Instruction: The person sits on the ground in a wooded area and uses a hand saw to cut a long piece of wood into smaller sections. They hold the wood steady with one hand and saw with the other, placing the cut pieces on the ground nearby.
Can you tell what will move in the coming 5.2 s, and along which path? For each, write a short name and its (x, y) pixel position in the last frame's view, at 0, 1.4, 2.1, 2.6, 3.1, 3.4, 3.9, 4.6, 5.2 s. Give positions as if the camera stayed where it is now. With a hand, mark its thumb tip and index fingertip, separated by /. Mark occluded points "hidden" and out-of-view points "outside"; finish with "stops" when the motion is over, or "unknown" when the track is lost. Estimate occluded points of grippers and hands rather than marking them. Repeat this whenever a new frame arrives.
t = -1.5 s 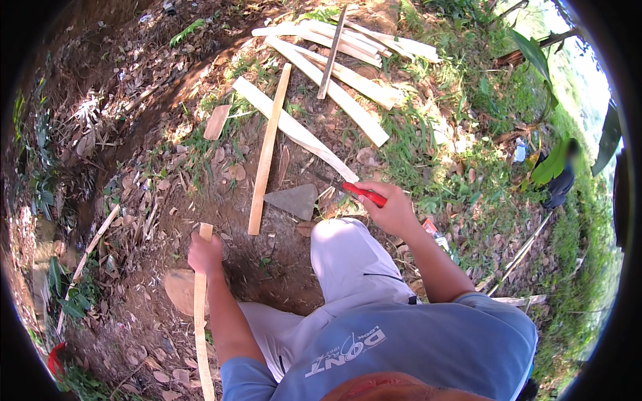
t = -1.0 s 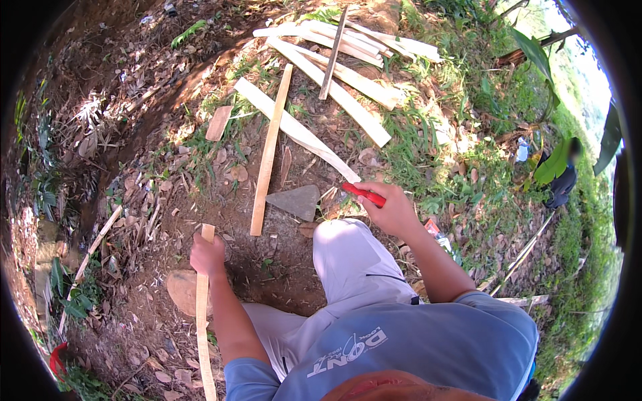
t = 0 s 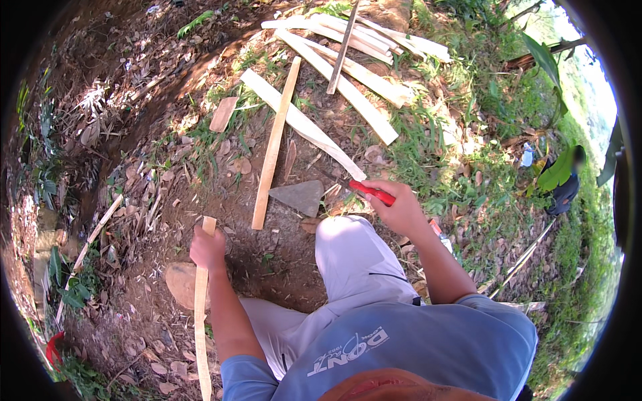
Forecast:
hand saw with blue blade and red handle: (349, 183) (350, 177) (346, 184) (350, 173) (349, 176) (349, 175) (347, 176) (360, 191) (346, 178)
right hand: (368, 198)/(365, 183) (370, 190)/(367, 176) (366, 197)/(362, 184) (373, 188)/(371, 174) (371, 192)/(370, 180) (372, 191)/(370, 177) (369, 195)/(368, 181) (405, 197)/(404, 202) (401, 188)/(388, 198)

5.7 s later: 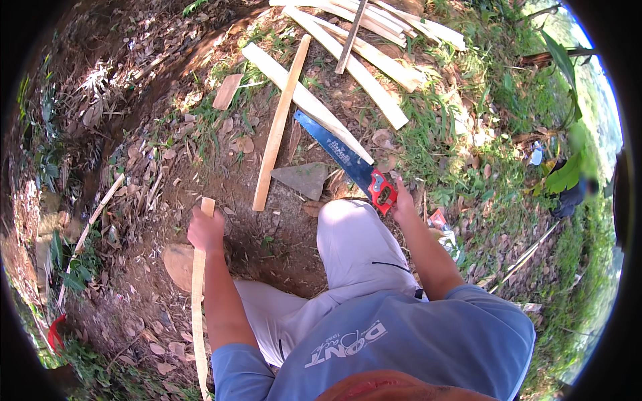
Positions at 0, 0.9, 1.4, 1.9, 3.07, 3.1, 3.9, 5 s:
long wooden slat with bark on one side: (198, 299) (196, 295) (197, 263) (196, 267) (194, 307) (195, 306) (199, 322) (192, 299)
left hand: (212, 213)/(201, 216) (211, 211)/(200, 215) (210, 211)/(199, 215) (209, 213)/(197, 217) (215, 211)/(203, 214) (216, 209)/(205, 211) (199, 279)/(174, 285) (195, 328)/(187, 326)
right hand: (399, 177)/(388, 185) (379, 389)/(267, 349) (417, 387)/(265, 340) (420, 377)/(272, 335) (325, 218)/(340, 205) (326, 217)/(343, 203) (332, 202)/(346, 189) (332, 207)/(350, 196)

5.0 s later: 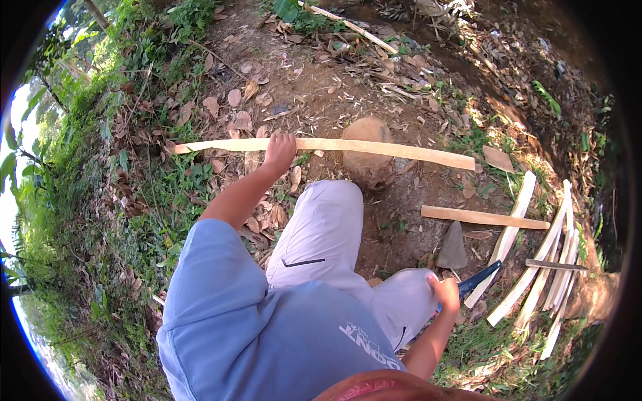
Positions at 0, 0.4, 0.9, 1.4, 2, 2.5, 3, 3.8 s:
long wooden slat with bark on one side: (321, 144) (365, 141) (384, 205) (375, 210) (372, 225) (408, 200) (426, 174) (437, 182)
left hand: (287, 147)/(288, 139) (335, 150)/(339, 140) (362, 207)/(365, 204) (300, 193)/(311, 155) (284, 189)/(293, 174) (311, 156)/(325, 118) (300, 186)/(303, 148) (401, 166)/(412, 143)
right hand: (428, 278)/(436, 292) (422, 277)/(434, 279) (486, 245)/(472, 226) (464, 240)/(453, 238) (489, 288)/(482, 276) (479, 263)/(473, 258) (489, 213)/(478, 212) (396, 341)/(398, 341)

